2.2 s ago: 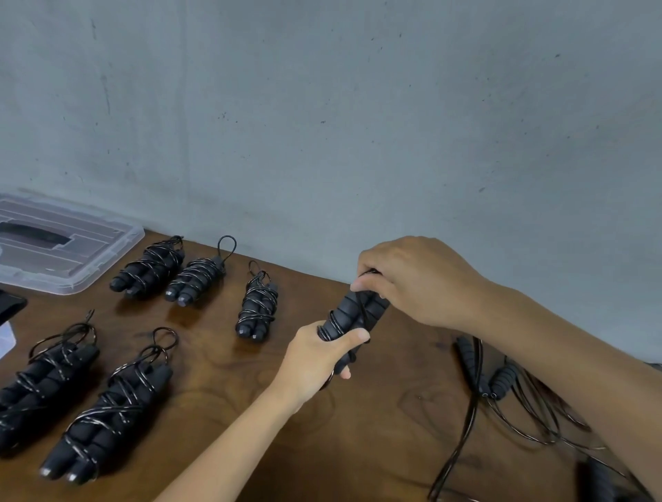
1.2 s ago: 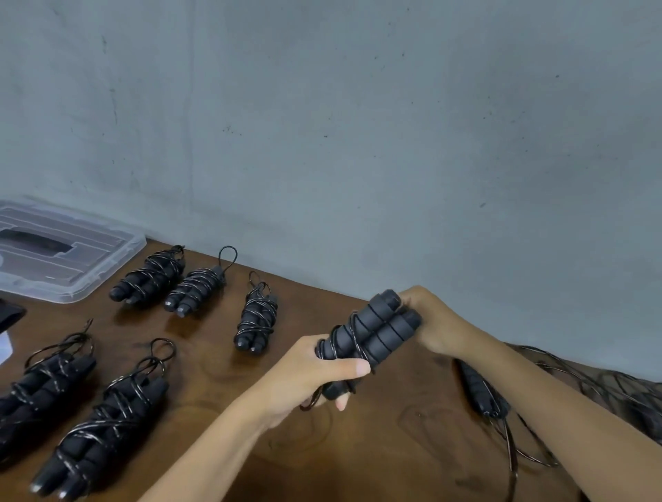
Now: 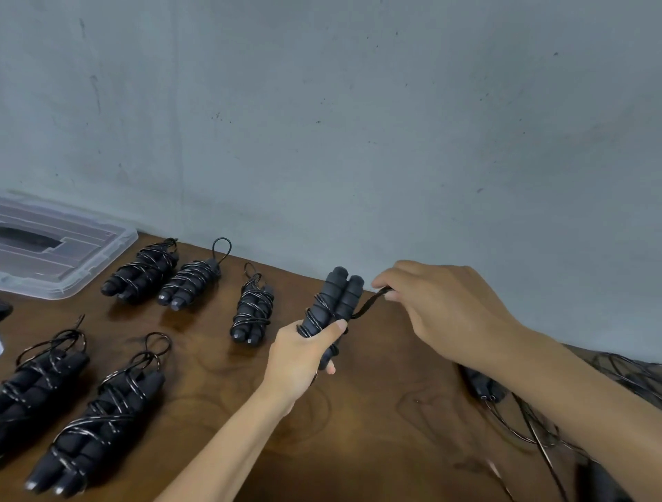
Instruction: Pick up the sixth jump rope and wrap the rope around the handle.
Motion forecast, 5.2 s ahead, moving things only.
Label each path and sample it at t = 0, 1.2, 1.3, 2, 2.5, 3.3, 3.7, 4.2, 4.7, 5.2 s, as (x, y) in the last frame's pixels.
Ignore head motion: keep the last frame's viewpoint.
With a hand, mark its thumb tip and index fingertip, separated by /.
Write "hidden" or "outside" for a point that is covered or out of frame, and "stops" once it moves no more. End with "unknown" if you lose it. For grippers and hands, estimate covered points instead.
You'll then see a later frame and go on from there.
black jump rope with foam handles: (330, 313) (360, 319) (354, 316) (316, 297) (328, 301) (359, 319) (370, 324) (372, 324) (369, 329) (352, 292)
left hand: (342, 321)/(332, 338) (363, 344)/(353, 347) (360, 336)/(349, 343) (327, 296)/(330, 314) (340, 302)/(337, 325) (366, 339)/(334, 345) (375, 344)/(341, 334) (372, 343)/(346, 314) (368, 348)/(367, 285) (360, 320)/(352, 301)
right hand: (399, 297)/(380, 292) (376, 276)/(371, 283) (385, 284)/(369, 288) (399, 276)/(390, 282) (409, 262)/(385, 257) (377, 268)/(368, 279) (364, 275)/(366, 279) (353, 280)/(347, 287) (364, 298)/(360, 317) (361, 302)/(378, 323)

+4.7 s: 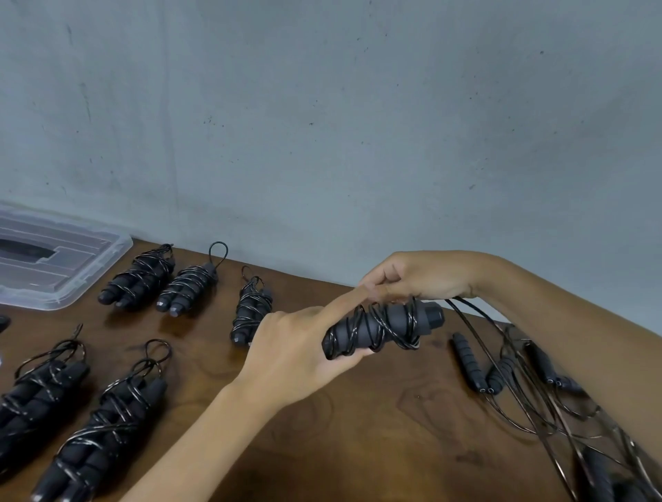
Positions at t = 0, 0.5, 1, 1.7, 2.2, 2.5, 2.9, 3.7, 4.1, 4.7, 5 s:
black jump rope with foam handles: (370, 328) (352, 292) (296, 274) (305, 285) (312, 284) (301, 285) (301, 286) (313, 280) (313, 280) (312, 286) (308, 287)
left hand: (370, 347)/(367, 285) (360, 320)/(352, 301) (310, 283)/(305, 289) (317, 297)/(321, 303) (324, 298)/(339, 304) (315, 304)/(321, 299) (315, 304)/(324, 304) (324, 297)/(330, 305) (325, 300)/(348, 307) (348, 305)/(354, 315) (347, 308)/(348, 320)
right hand: (364, 298)/(361, 317) (361, 301)/(378, 322) (372, 302)/(366, 320) (312, 341)/(306, 335) (324, 347)/(326, 310) (333, 338)/(336, 301) (326, 364)/(330, 328) (331, 349)/(334, 309) (322, 352)/(328, 314) (325, 372)/(335, 320) (333, 366)/(330, 321)

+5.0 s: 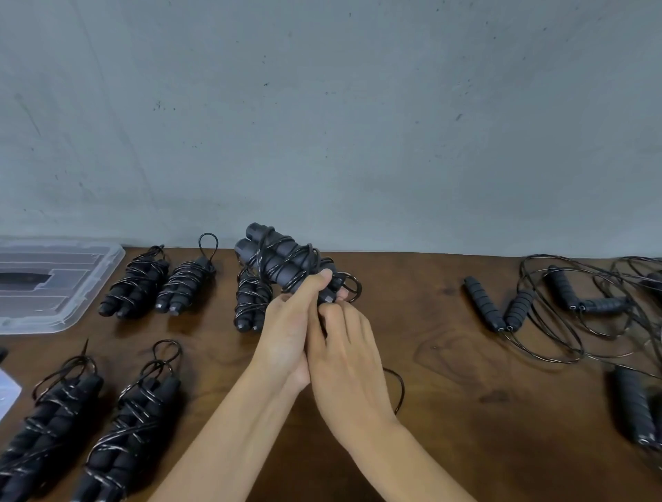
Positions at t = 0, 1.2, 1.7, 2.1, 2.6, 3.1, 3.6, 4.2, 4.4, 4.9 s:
black jump rope with foam handles: (288, 262) (345, 278) (338, 281) (344, 285) (339, 296) (324, 271) (317, 274) (333, 285) (339, 286) (371, 301)
left hand: (332, 275)/(337, 287) (360, 294)/(370, 320) (354, 290)/(366, 299) (360, 297)/(352, 286) (362, 332)/(339, 290) (357, 307)/(315, 274) (359, 289)/(319, 281) (366, 276)/(346, 294) (377, 291)/(372, 298) (416, 315)/(376, 304)
right hand: (328, 336)/(317, 292) (338, 338)/(352, 361) (340, 342)/(345, 341) (341, 343)/(353, 363) (380, 326)/(389, 333) (376, 313)/(358, 295) (373, 316)/(382, 289) (366, 324)/(379, 298) (378, 322)/(392, 297) (419, 330)/(455, 318)

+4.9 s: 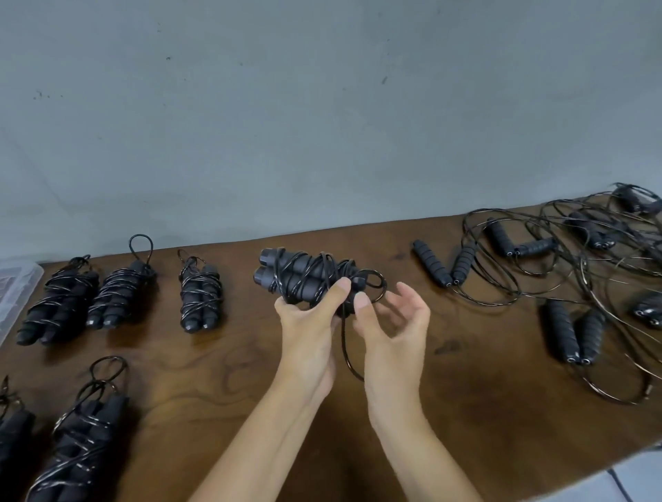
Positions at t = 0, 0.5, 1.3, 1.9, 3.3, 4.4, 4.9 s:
black jump rope with foam handles: (308, 278) (363, 279) (427, 302) (443, 302) (418, 310) (413, 309) (421, 320)
left hand: (353, 284)/(318, 280) (409, 282)/(376, 275) (495, 278)/(472, 277) (478, 262)/(477, 267) (438, 268)/(436, 272) (449, 280)/(439, 279) (464, 287)/(451, 290)
right hand: (356, 299)/(390, 281) (407, 298)/(406, 277) (485, 295)/(481, 254) (503, 267)/(497, 239) (464, 253)/(461, 245) (452, 268)/(434, 245) (456, 235)/(455, 240)

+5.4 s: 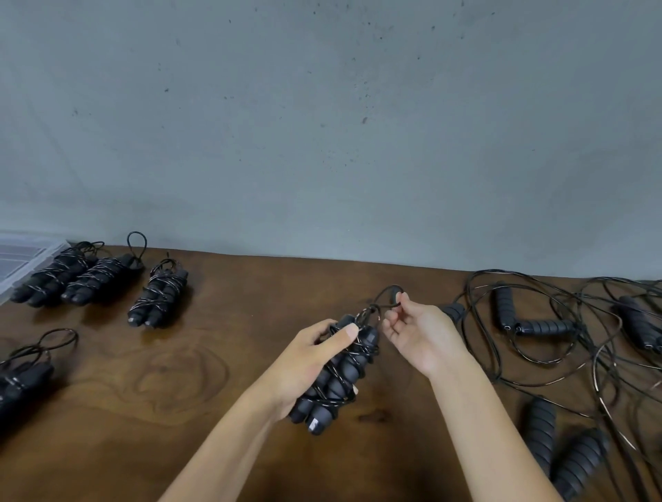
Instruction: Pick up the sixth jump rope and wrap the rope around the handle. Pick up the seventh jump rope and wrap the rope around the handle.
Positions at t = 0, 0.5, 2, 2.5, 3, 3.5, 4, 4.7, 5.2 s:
black jump rope with foam handles: (335, 373) (255, 384) (86, 425) (155, 355) stops
black jump rope with foam handles: (429, 314) (429, 314) (429, 314) (429, 314) (429, 314) (429, 314) (422, 318) (465, 284) (493, 291)
left hand: (357, 328)/(359, 343) (263, 328)/(275, 346) (89, 386)/(77, 362) (208, 352)/(212, 345) (364, 335)/(362, 332) (402, 316)/(390, 312) (414, 322)/(397, 315) (450, 300)/(445, 284) (480, 309)/(473, 286)
right hand: (395, 297)/(391, 300) (313, 291)/(305, 286) (155, 384)/(151, 377) (265, 368)/(261, 361) (419, 350)/(410, 342) (445, 329)/(457, 322) (429, 320)/(455, 304) (480, 301)/(494, 265) (502, 301)/(504, 279)

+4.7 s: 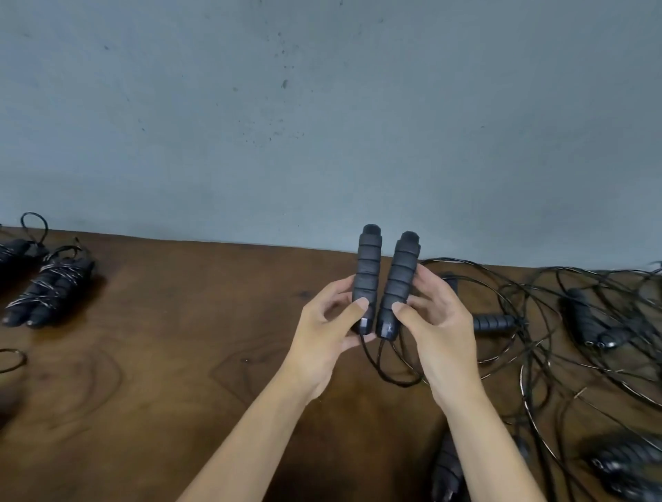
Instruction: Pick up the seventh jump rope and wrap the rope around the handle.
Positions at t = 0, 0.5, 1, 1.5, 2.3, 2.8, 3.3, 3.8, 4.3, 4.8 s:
black jump rope with foam handles: (383, 284) (403, 296) (415, 308) (397, 289) (388, 276) (382, 268) (300, 230) (261, 231) (314, 270) (374, 332)
left hand: (363, 303)/(363, 282) (383, 318)/(383, 289) (393, 329)/(398, 297) (414, 315)/(423, 304) (418, 328)/(427, 317) (412, 314)/(422, 307) (338, 257)/(350, 270) (300, 257)/(301, 269) (329, 282)/(339, 312) (388, 324)/(388, 367)
right hand: (394, 305)/(412, 263) (407, 310)/(415, 283) (408, 312)/(416, 292) (392, 296)/(398, 277) (382, 284)/(387, 267) (379, 274)/(387, 256) (313, 349)/(307, 357) (354, 323)/(370, 335) (350, 279)/(354, 266) (325, 295)/(327, 274)

